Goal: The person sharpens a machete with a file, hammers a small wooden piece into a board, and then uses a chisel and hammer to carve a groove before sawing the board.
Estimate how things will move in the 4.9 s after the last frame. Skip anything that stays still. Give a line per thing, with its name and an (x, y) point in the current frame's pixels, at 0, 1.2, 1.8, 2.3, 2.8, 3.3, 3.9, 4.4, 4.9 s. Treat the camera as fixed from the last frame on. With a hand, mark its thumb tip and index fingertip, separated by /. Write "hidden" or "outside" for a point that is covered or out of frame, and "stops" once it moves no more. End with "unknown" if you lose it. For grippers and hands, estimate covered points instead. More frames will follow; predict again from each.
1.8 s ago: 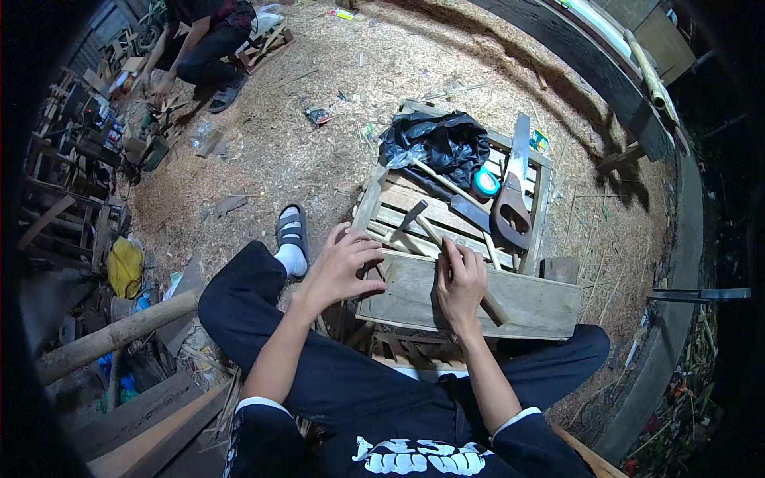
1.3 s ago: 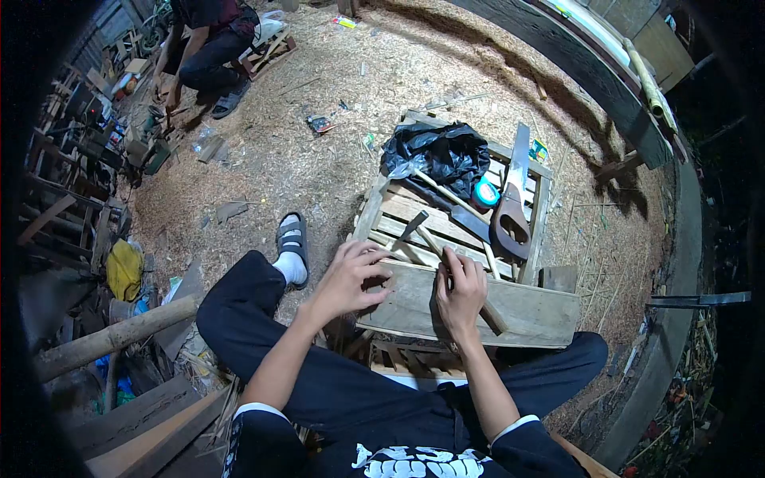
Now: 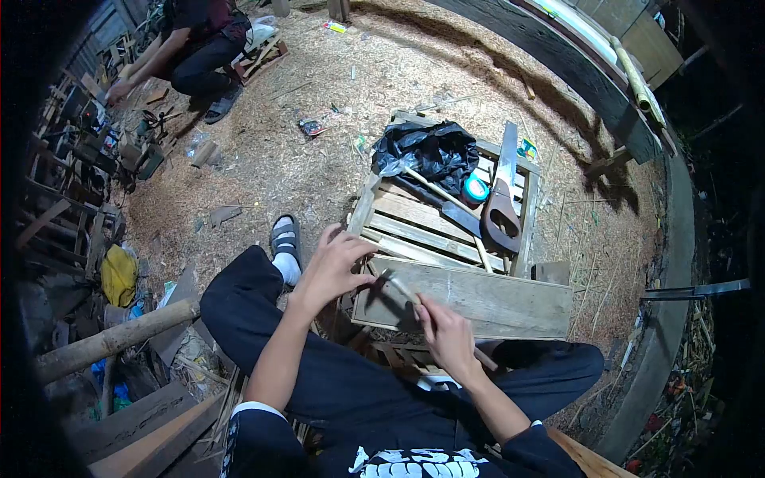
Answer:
wooden-handled hammer: (421, 307) (440, 267) (438, 266) (438, 266) (429, 242) (426, 239) stops
left hand: (374, 278)/(373, 251) (383, 289)/(390, 262) (378, 287)/(380, 251) (370, 276)/(371, 254) (378, 287)/(376, 254) (370, 290)/(370, 249) (380, 289)/(376, 250) stops
right hand: (421, 305)/(422, 289) (433, 266)/(443, 248) (433, 265)/(442, 250) (433, 266)/(442, 250) (422, 241)/(422, 225) (424, 240)/(419, 222) (419, 235)/(428, 222) (422, 240)/(423, 220) (421, 240)/(419, 221)

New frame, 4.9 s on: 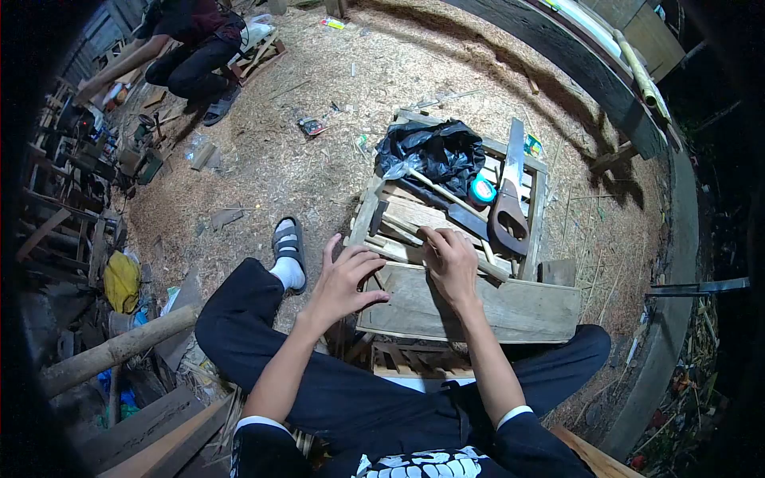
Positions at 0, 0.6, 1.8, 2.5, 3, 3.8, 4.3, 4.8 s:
wooden-handled hammer: (430, 239) (429, 235) (384, 217) stops
hand saw with brown handle: (512, 189) (512, 189) (516, 190) (478, 229) (474, 240) (465, 259) (436, 258) (444, 263)
wide grey wooden board: (469, 306) (469, 306) (469, 306) (467, 307) (468, 304) (495, 260) stops
left hand: (387, 296)/(382, 259) (388, 300)/(389, 269) (441, 272)/(448, 250) (387, 343)/(396, 256) (390, 335)/(410, 274) (424, 297)/(428, 220) (415, 262)/(413, 233) (416, 261)/(414, 234)
right hand: (428, 245)/(425, 225) (432, 240)/(425, 220) (490, 229)/(504, 216) (468, 268)/(480, 267) (467, 292)/(478, 292) (474, 313)/(481, 318) (449, 313)/(456, 318) (458, 317)/(470, 290)

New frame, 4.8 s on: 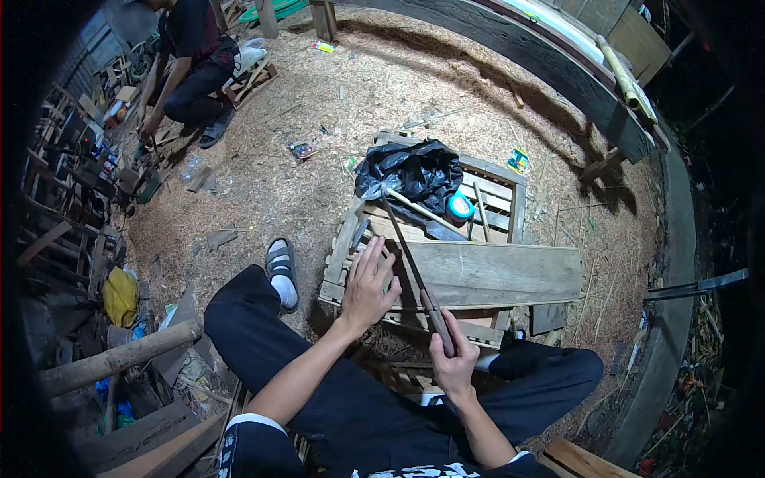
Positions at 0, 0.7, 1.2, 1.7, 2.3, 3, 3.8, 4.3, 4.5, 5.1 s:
hand saw with brown handle: (417, 277) (418, 282) (416, 281) (418, 283) (417, 279) (418, 281) (416, 283) (420, 287) (425, 296) (427, 300)
right hand: (434, 330)/(445, 303) (436, 332)/(446, 304) (435, 333)/(444, 305) (439, 333)/(448, 307) (438, 332)/(446, 305) (438, 332)/(446, 305) (438, 335)/(446, 308) (443, 342)/(451, 315) (443, 344)/(451, 317) (447, 349)/(455, 322)

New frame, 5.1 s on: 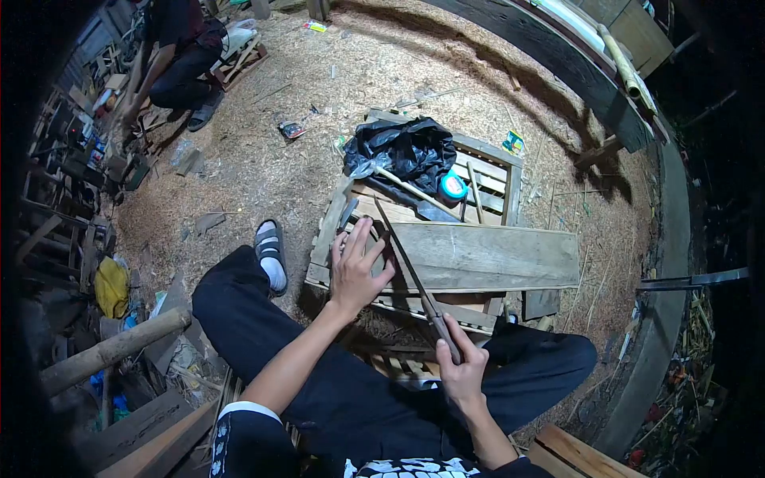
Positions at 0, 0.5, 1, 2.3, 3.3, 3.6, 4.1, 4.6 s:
hand saw with brown handle: (417, 283) (410, 267) (415, 274) (409, 272) (410, 273) (408, 274) (412, 278) (414, 280)
left hand: (388, 261)/(382, 238) (388, 262)/(383, 238) (388, 261)/(381, 237) (385, 262)/(383, 237) (385, 264)/(380, 240) (383, 264)/(379, 241) (384, 261)/(377, 231) (385, 260)/(366, 216)

